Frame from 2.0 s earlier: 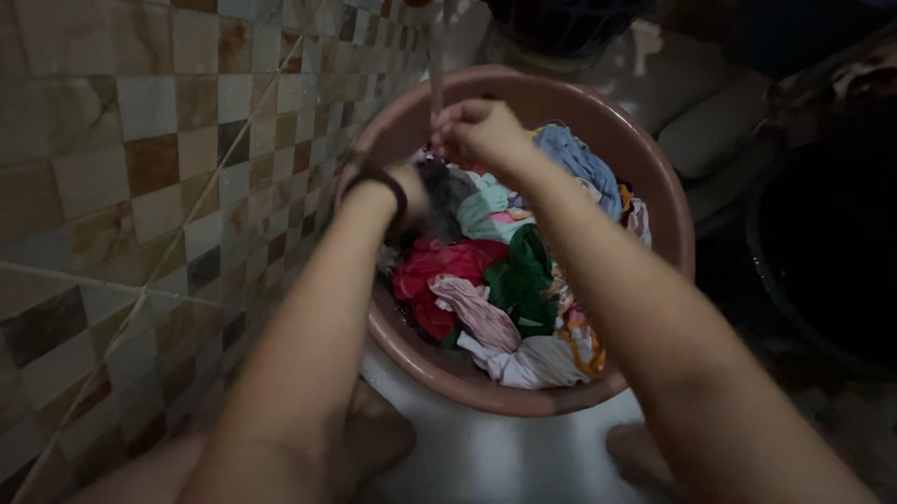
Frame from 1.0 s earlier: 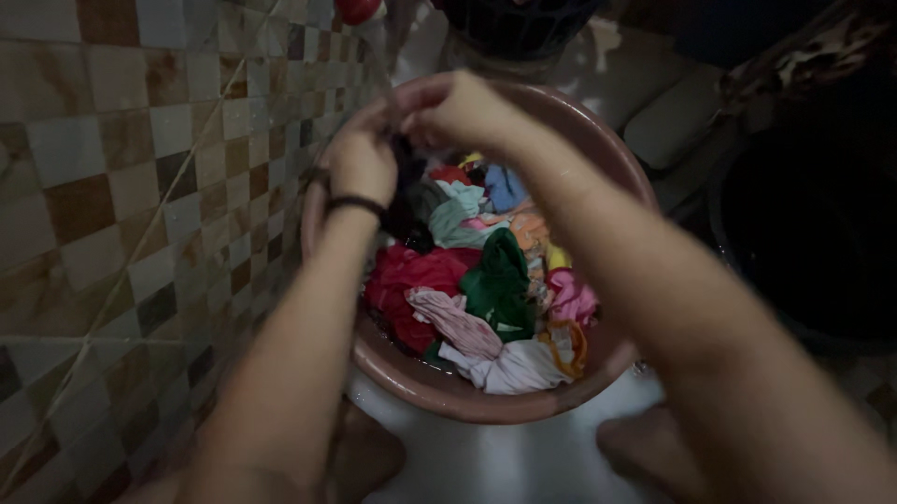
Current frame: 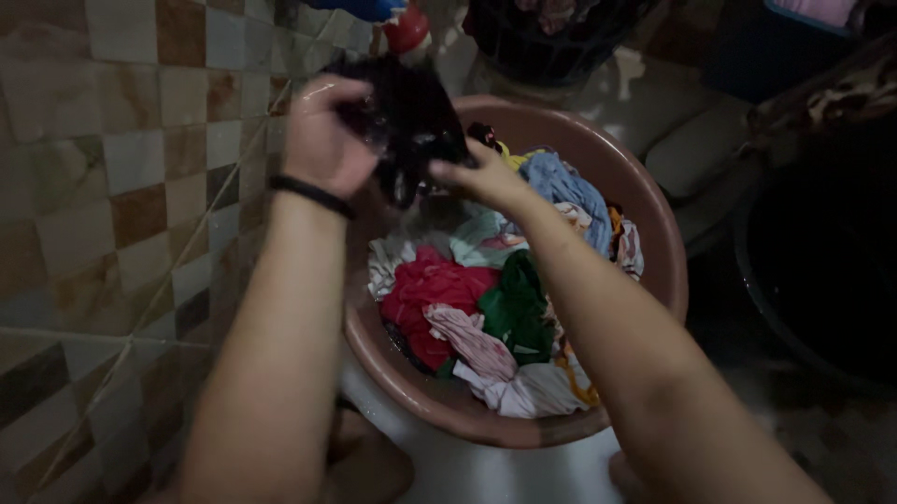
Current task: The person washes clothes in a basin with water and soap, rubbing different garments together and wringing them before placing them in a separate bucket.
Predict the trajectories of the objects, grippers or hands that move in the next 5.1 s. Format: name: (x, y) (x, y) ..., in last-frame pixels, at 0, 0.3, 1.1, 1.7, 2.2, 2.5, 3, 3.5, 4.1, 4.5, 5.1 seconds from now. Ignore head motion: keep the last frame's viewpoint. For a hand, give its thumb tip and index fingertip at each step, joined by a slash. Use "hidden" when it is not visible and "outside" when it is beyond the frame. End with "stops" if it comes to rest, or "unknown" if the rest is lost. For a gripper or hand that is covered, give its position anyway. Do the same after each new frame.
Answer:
black garment: (406, 119) (406, 150) (416, 227) (421, 185) (414, 168) (409, 174) (419, 146) (430, 152) (413, 126) (466, 187) (797, 238)
left hand: (358, 85)/(379, 77) (367, 123)/(406, 126) (440, 156)/(430, 128) (363, 171)/(359, 168) (390, 169)/(385, 103) (412, 128)/(376, 79) (393, 121)/(378, 136) (385, 95)/(409, 90) (381, 61)/(399, 88) (471, 102)/(470, 141) (514, 143)/(511, 150)
right hand: (440, 159)/(440, 139) (417, 101)/(415, 89) (437, 153)/(422, 112) (471, 152)/(463, 116) (419, 129)/(426, 100) (402, 134)/(434, 54) (436, 141)/(441, 79) (449, 185)/(453, 157) (377, 157)/(387, 105) (442, 213)/(426, 181) (846, 243)/(787, 219)

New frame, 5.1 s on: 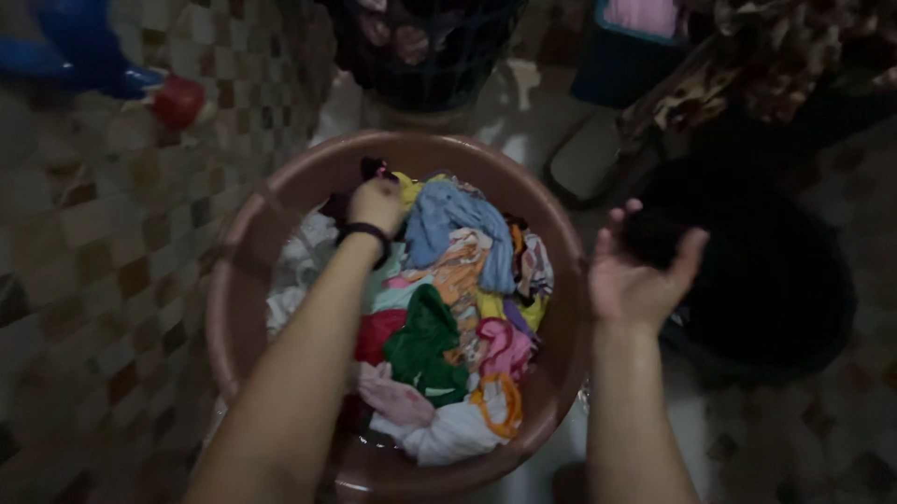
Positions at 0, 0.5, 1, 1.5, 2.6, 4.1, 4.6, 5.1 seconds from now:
black garment with pink detail: (357, 189) (367, 184) (342, 197) (284, 213) (293, 247) (266, 243) (248, 205) (254, 215)
left hand: (400, 182)/(402, 189) (389, 209)/(384, 197) (327, 219)/(330, 223) (261, 191)/(284, 173) (299, 202)/(284, 172) (295, 237)/(262, 182) (214, 172)/(228, 171) (220, 167)/(235, 159)
right hand: (691, 234)/(641, 218) (406, 211)/(392, 196) (352, 201)/(359, 186) (263, 201)/(277, 184) (316, 228)/(321, 162) (281, 200)/(269, 186) (300, 223)/(321, 149) (270, 239)/(260, 194)

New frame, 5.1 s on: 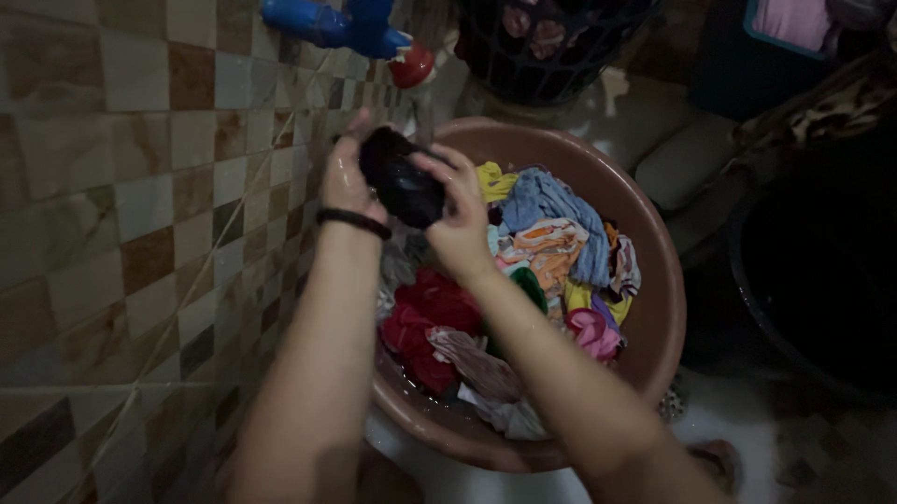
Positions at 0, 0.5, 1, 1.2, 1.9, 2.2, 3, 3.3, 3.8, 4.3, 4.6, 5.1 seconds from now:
black garment with pink detail: (402, 178) (412, 163) (456, 187) (551, 199) hidden hidden hidden hidden hidden hidden hidden hidden
light blue garment: (552, 210) (552, 210) (552, 210) (552, 210) (558, 207) (504, 202) (484, 186) (433, 213) stops
orange and white patterned garment: (549, 248) (549, 248) (549, 248) (549, 248) (549, 248) (549, 248) (558, 244) (525, 295) (545, 309) (664, 261) (674, 232) (627, 278)
teal patterned garment: hidden hidden hidden hidden hidden hidden (551, 210) (561, 239) (489, 189) (490, 134) (660, 185) (588, 244)
tan and black garment: (611, 235) (611, 235) (611, 235) (611, 235) (595, 240) (510, 175) (490, 183) (510, 185) stops
dark red garment: hidden hidden hidden hidden (489, 220) (489, 220) (489, 220) (494, 228) (501, 241) (498, 215) (629, 258) (592, 274)
left hand: (360, 128)/(373, 123) (372, 91)/(391, 131) (442, 111)/(453, 160) (554, 147)/(561, 151) (584, 235)/(573, 222) (472, 156)/(459, 159) (448, 182)/(433, 171) (551, 228)/(545, 191) (482, 205)/(469, 185) (493, 157)/(461, 131) (649, 219)/(630, 182) (488, 275)/(472, 227)
right hand: (412, 203)/(421, 159) (383, 196)/(406, 136) (431, 219)/(432, 199) (508, 240)/(510, 222) (747, 262)/(709, 245) (599, 279)/(631, 241) (558, 271)/(590, 227) (510, 309)/(518, 304) (546, 320)/(550, 310) (685, 262)/(676, 234) (677, 213)/(665, 203) (528, 257)/(532, 228)

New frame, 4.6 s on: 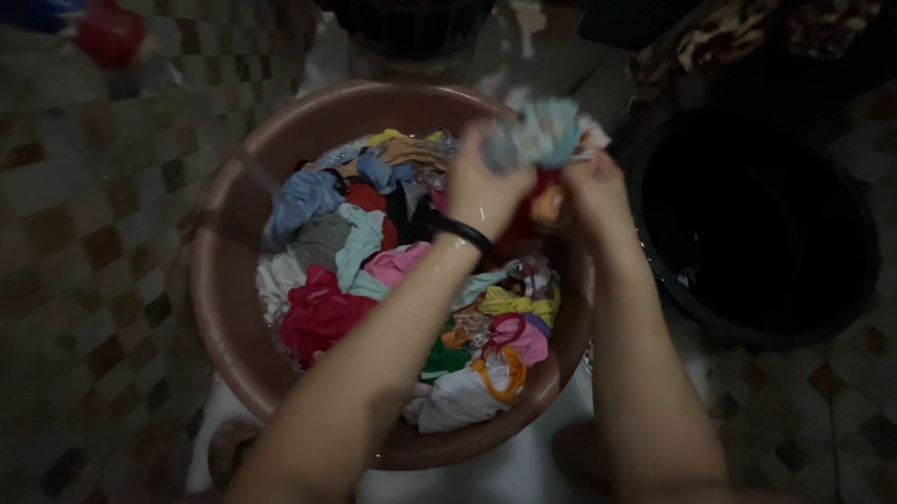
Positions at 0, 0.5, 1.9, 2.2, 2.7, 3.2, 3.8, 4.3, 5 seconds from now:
dark navy garment: (411, 213) (411, 213) (192, 167) (190, 163) (219, 163) (182, 169) (237, 166) (209, 175) (212, 158)
orange and white patterned garment: (561, 182) (534, 240) stops
teal patterned garment: (540, 133) (493, 208) stops
dark red garment: (521, 217) (499, 240) stops
left hand: (526, 172)/(503, 134) (389, 257)/(366, 207) (189, 147)/(238, 120) (238, 136)/(262, 127) (184, 132)/(200, 131) (198, 137)/(233, 136) (261, 129)/(244, 128) (203, 123)/(222, 117) (206, 119)/(226, 139)
right hand: (561, 162)/(553, 152) (432, 230)/(434, 199) (198, 195)/(216, 111) (254, 124)/(275, 129) (288, 102)/(275, 85) (161, 185)/(205, 155) (286, 124)/(277, 125) (283, 134)/(292, 104) (268, 124)/(251, 135)

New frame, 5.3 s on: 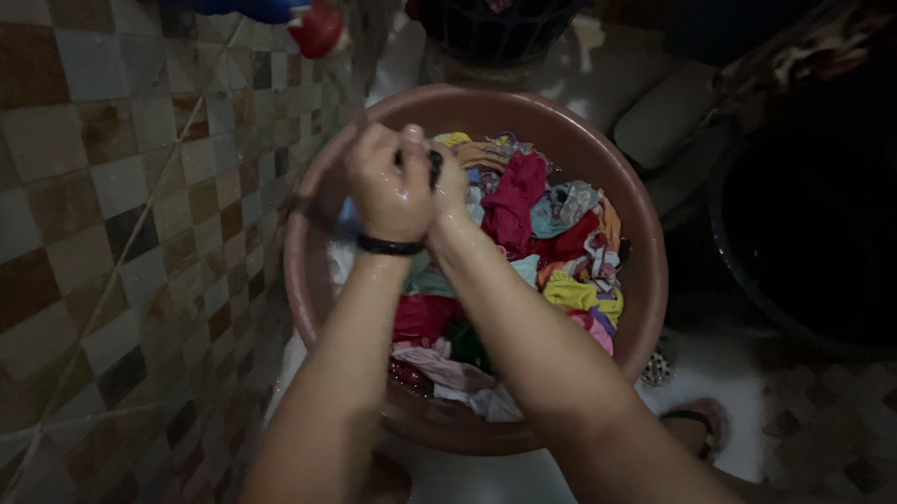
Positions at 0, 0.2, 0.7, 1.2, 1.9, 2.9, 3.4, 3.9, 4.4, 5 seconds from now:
dark navy garment: (425, 165) (501, 186) (840, 215) hidden hidden hidden hidden hidden hidden hidden
light blue garment: (346, 217) (346, 217) (346, 217) (362, 188) (397, 160) (388, 145) (365, 150) (356, 135) (354, 138) (367, 153)
left hand: (414, 132)/(414, 154) (490, 131)/(481, 123) (638, 192)/(634, 184) (373, 199)/(359, 190) (396, 152)/(383, 132) (329, 126)/(367, 113) (309, 128)/(358, 124) (366, 115)/(348, 127) (300, 139)/(298, 132) (296, 133)/(347, 124)
right hand: (431, 140)/(414, 147) (531, 153)/(514, 151) (834, 199)/(867, 185) (395, 201)/(390, 185) (411, 235)/(427, 165) (443, 99)/(387, 109) (360, 122)/(372, 89) (359, 99)/(349, 115) (390, 62)/(396, 71) (409, 109)/(370, 119)

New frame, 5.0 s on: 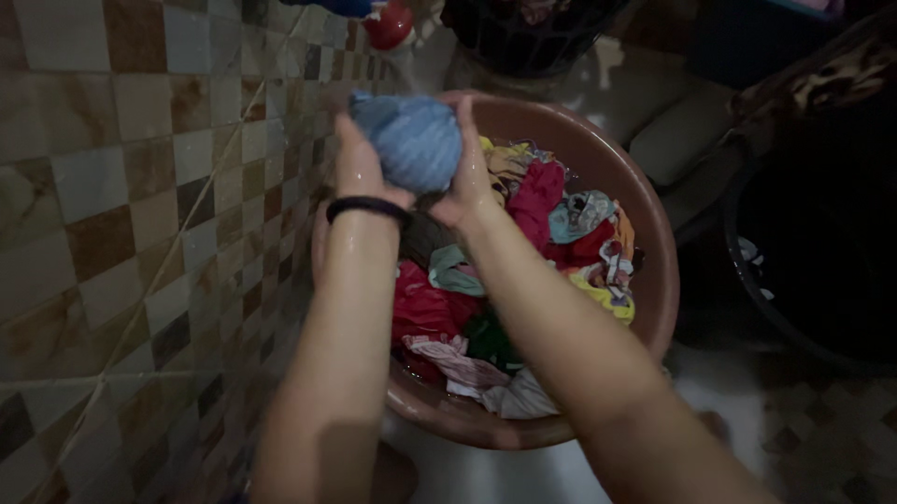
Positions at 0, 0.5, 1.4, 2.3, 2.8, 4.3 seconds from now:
light blue garment: (411, 140) (413, 138) (635, 228) (769, 296) stops
white garment with orange trim: (519, 396) (519, 396) (519, 396) (487, 274) (438, 334) (598, 217)
green garment: (491, 340) (491, 340) (491, 340) (491, 340) (513, 356) (633, 182)
pale pink garment: (451, 360) (451, 360) (451, 360) (451, 360) hidden (594, 310)
left hand: (342, 115)/(389, 111) (383, 95)/(382, 102) (600, 326)/(603, 280) (490, 187)/(489, 183) (481, 393)/(483, 365) (593, 161)/(565, 154)
right hand: (460, 101)/(417, 108) (435, 86)/(408, 96) (672, 191)/(696, 173) (697, 238)/(704, 231) (556, 381)/(553, 323) (623, 217)/(646, 173)

